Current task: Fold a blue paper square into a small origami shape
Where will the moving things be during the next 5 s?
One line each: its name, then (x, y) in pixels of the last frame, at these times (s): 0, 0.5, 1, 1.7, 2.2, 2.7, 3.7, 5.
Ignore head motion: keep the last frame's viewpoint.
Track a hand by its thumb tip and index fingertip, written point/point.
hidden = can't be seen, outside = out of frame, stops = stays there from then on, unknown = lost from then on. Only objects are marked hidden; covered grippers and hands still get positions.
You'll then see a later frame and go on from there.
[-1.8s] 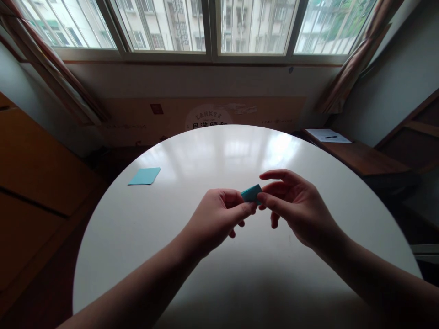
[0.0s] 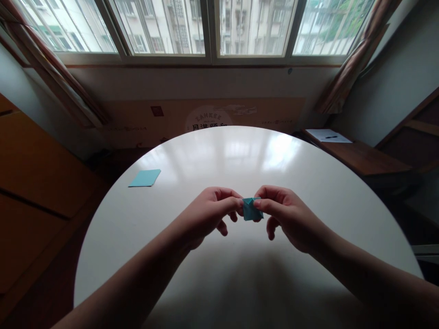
folded blue origami paper: (252, 209) (251, 212) (255, 216) (253, 208) (252, 213) (254, 213) (246, 196) (254, 197)
left hand: (248, 205)/(247, 211) (253, 208)/(248, 214) (254, 211)/(249, 219) (253, 204)/(246, 212) (253, 207)/(251, 211) (255, 204)/(254, 211) (246, 190)/(243, 198) (254, 206)/(249, 212)
right hand: (250, 203)/(255, 211) (248, 207)/(253, 214) (253, 210)/(256, 213) (255, 201)/(255, 206) (253, 210)/(254, 213) (256, 212)/(255, 214) (250, 196)/(250, 205) (255, 194)/(256, 201)

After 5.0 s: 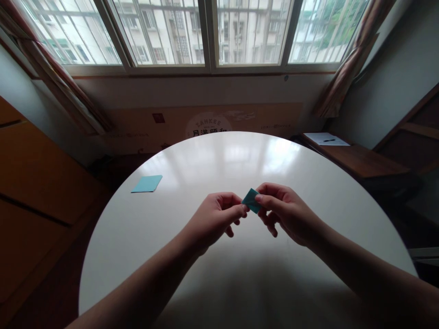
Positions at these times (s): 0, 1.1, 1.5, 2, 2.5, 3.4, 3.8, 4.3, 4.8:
folded blue origami paper: (252, 201) (253, 193) (249, 208) (247, 200) (244, 206) (241, 204) (243, 211) (242, 202) (245, 200)
left hand: (252, 210)/(247, 216) (242, 213)/(255, 220) (249, 203)/(244, 193) (249, 206)/(241, 198) (247, 201)/(245, 208) (244, 201)/(245, 206) (248, 204)/(246, 208) (242, 195)/(240, 194) (237, 202)/(245, 195)
right hand: (252, 198)/(254, 205) (255, 194)/(254, 183) (250, 207)/(246, 188) (251, 199)/(248, 187) (248, 201)/(245, 196) (246, 211)/(246, 212) (245, 212)/(249, 217) (247, 205)/(248, 210) (253, 196)/(249, 188)

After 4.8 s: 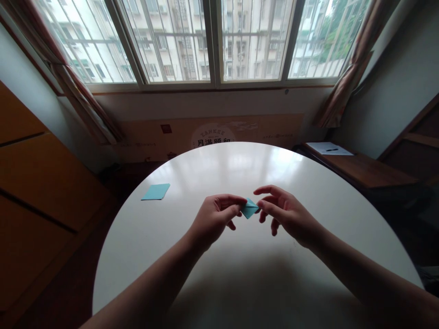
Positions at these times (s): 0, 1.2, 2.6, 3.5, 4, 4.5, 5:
left hand: (242, 210)/(249, 203) (249, 216)/(248, 204) (255, 216)/(252, 202) (254, 213)/(254, 207) (255, 211)/(252, 205) stops
right hand: (257, 204)/(253, 197) (251, 219)/(250, 213) (248, 222)/(250, 204) (256, 211)/(258, 208) (255, 218)/(260, 210) (254, 214)/(258, 205) (252, 215)/(252, 217)

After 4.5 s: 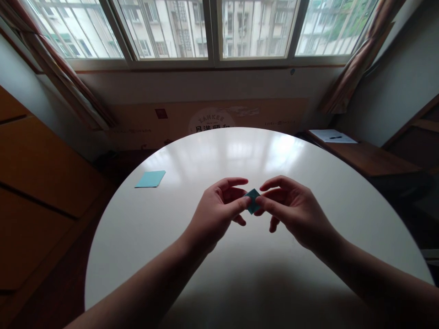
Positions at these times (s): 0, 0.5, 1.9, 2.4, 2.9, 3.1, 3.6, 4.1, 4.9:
left hand: (257, 197)/(250, 183) (257, 196)/(247, 186) (260, 199)/(250, 210) (264, 207)/(260, 216) (264, 210)/(256, 218) (262, 206)/(259, 216) (258, 204)/(253, 215) (259, 205)/(254, 213) (256, 201)/(248, 211)
right hand: (256, 203)/(261, 193) (254, 203)/(253, 206) (254, 202)/(256, 206) (258, 199)/(259, 203) (258, 197)/(262, 203) (258, 196)/(262, 202) (258, 197)/(263, 206) (256, 200)/(259, 203) (254, 203)/(255, 204)

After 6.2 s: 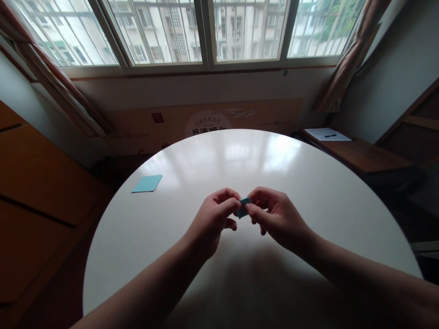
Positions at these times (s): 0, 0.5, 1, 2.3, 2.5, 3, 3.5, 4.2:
folded blue origami paper: (244, 207) (245, 206) (244, 205) (258, 189) (252, 193) (252, 201) (250, 201) (247, 202)
left hand: (244, 206)/(240, 206) (245, 208)/(243, 210) (246, 208)/(243, 210) (246, 212)/(246, 211) (252, 203)/(251, 206) (254, 206)/(248, 217) (252, 206)/(244, 214) (248, 198)/(244, 197)
right hand: (243, 206)/(245, 211) (245, 205)/(245, 210) (244, 203)/(246, 210) (258, 186)/(264, 195) (252, 190)/(260, 199) (246, 202)/(248, 200) (248, 192)/(245, 199) (244, 203)/(246, 208)

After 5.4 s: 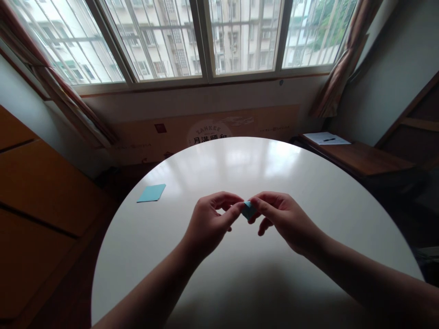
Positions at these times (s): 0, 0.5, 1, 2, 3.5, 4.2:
folded blue origami paper: (248, 210) (245, 210) (244, 213) (244, 215) (246, 222) (248, 221)
left hand: (246, 206)/(246, 205) (243, 198)/(242, 209) (246, 203)/(245, 211) (245, 210)/(244, 214) (240, 220)/(237, 224) (246, 220)/(242, 224)
right hand: (249, 200)/(244, 211) (248, 205)/(242, 209) (245, 209)/(241, 211) (246, 212)/(245, 215) (251, 222)/(251, 223) (250, 222)/(251, 224)

